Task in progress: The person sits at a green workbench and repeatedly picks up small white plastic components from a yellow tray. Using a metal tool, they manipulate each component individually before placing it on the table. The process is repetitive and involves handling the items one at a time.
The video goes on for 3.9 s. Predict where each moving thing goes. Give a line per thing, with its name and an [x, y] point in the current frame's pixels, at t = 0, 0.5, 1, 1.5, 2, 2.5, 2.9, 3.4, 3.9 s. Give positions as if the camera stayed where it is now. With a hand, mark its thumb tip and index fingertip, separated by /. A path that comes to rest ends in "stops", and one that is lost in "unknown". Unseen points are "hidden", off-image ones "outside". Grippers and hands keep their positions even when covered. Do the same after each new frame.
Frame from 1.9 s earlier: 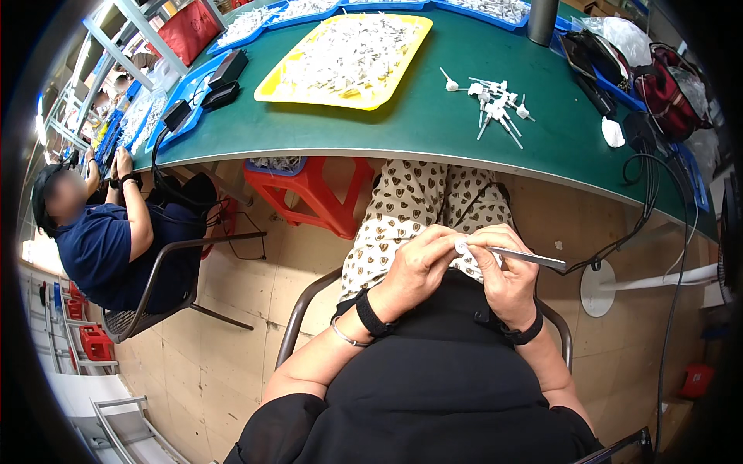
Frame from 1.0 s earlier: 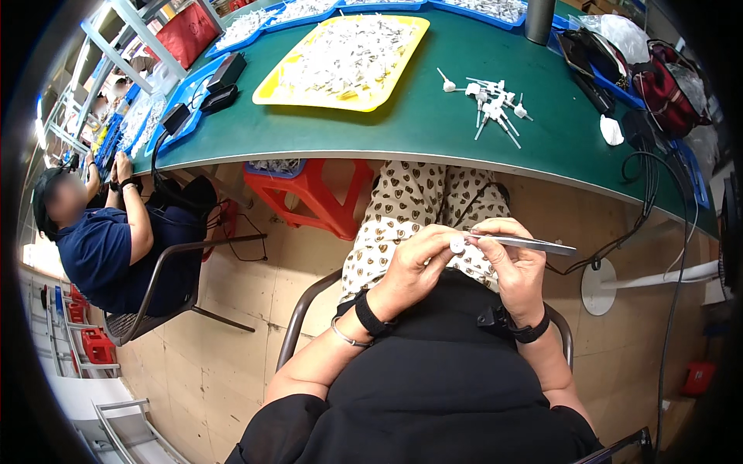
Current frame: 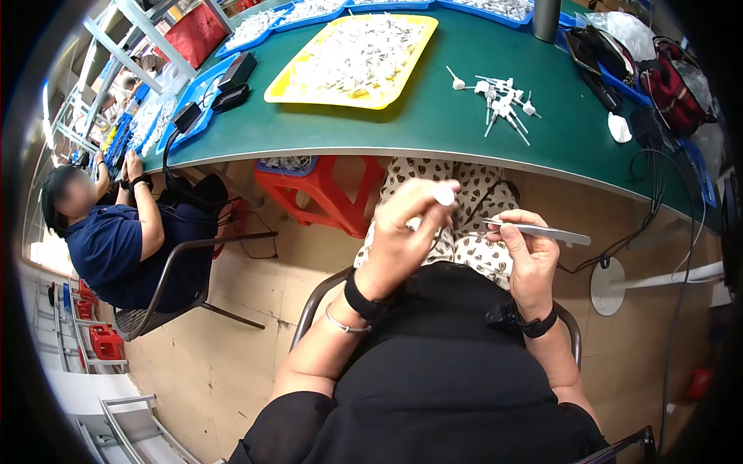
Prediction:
metal tweezers: [539, 231] [533, 231] [527, 226] [564, 233] [539, 242] [535, 250] [529, 260] [527, 264] [532, 251]
white plastic pump component: [457, 84] [457, 84] [439, 82] [456, 168] [466, 221] [469, 233] stops
left hand: [441, 197]/[451, 182] [418, 59]/[424, 39] [426, 82]/[424, 78] [457, 177]/[460, 172] [465, 232]/[465, 223] [471, 242]/[467, 232] stops
right hand: [501, 228]/[500, 216] [488, 227]/[489, 218] [490, 222]/[488, 214] [525, 225]/[523, 208] [494, 240]/[494, 222] [485, 240]/[487, 231] stops

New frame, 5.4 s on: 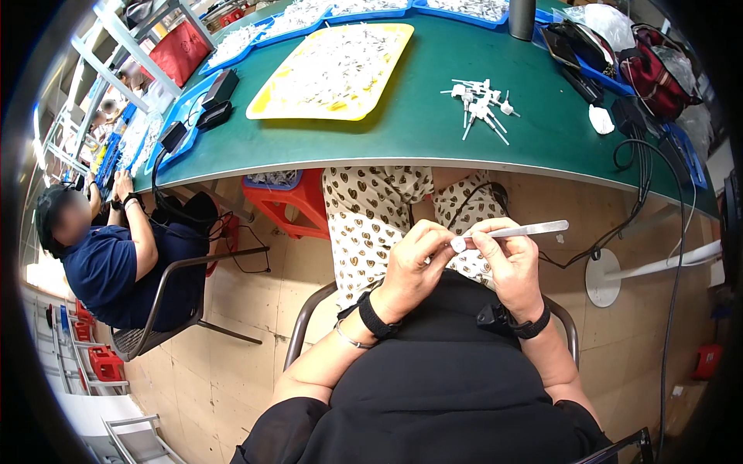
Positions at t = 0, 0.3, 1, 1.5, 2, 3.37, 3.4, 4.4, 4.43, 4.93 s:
metal tweezers: [519, 231] [519, 236] [518, 241] [517, 238] [517, 244] [514, 257] [514, 257] [518, 247] [518, 249] [506, 256]
right hand: [477, 236]/[472, 235] [473, 240]/[470, 240] [469, 241]/[467, 237] [470, 238]/[467, 238] [470, 239]/[468, 238] [464, 246]/[464, 238] [464, 247]/[464, 238] [468, 244]/[467, 241] [467, 245]/[467, 241] [465, 250]/[465, 246]

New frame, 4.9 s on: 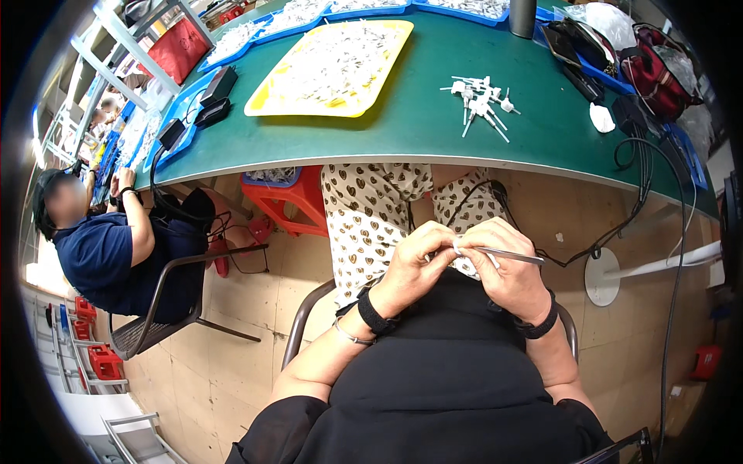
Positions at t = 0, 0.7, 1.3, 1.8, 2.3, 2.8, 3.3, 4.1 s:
metal tweezers: [506, 254] [513, 253] [513, 251] [505, 264] [517, 240] [515, 238] [515, 236] [529, 227]
white plastic pump component: [459, 244] [451, 239] [453, 238] [452, 241] [450, 236] [448, 234] [447, 233] hidden
left hand: [457, 250]/[457, 242] [456, 243]/[452, 237] [455, 244]/[452, 237] [453, 247]/[453, 239] [452, 242]/[451, 237] [452, 242]/[448, 237] [450, 240]/[446, 235] [455, 95]/[441, 89]
right hand: [464, 248]/[464, 244] [463, 242]/[463, 235] [463, 241]/[463, 234] [461, 249]/[460, 241] [473, 240]/[474, 230] [471, 240]/[472, 230] [470, 238]/[471, 229] [484, 224]/[484, 215]

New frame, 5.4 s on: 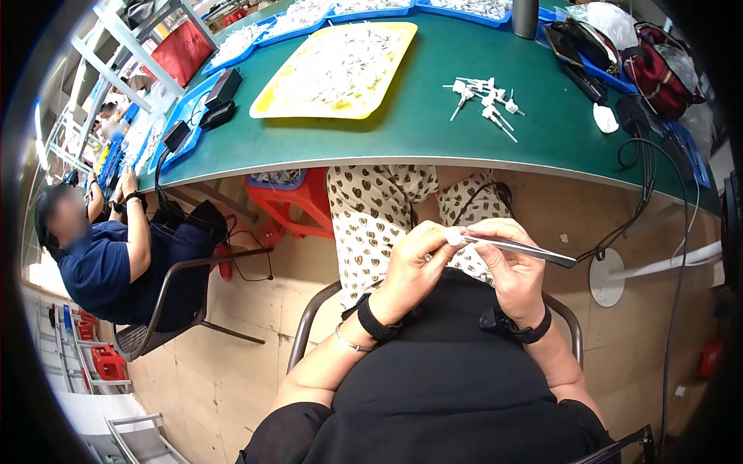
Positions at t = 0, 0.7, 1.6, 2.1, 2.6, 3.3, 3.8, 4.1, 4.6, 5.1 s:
white plastic pump component: [454, 235] [459, 242] stops

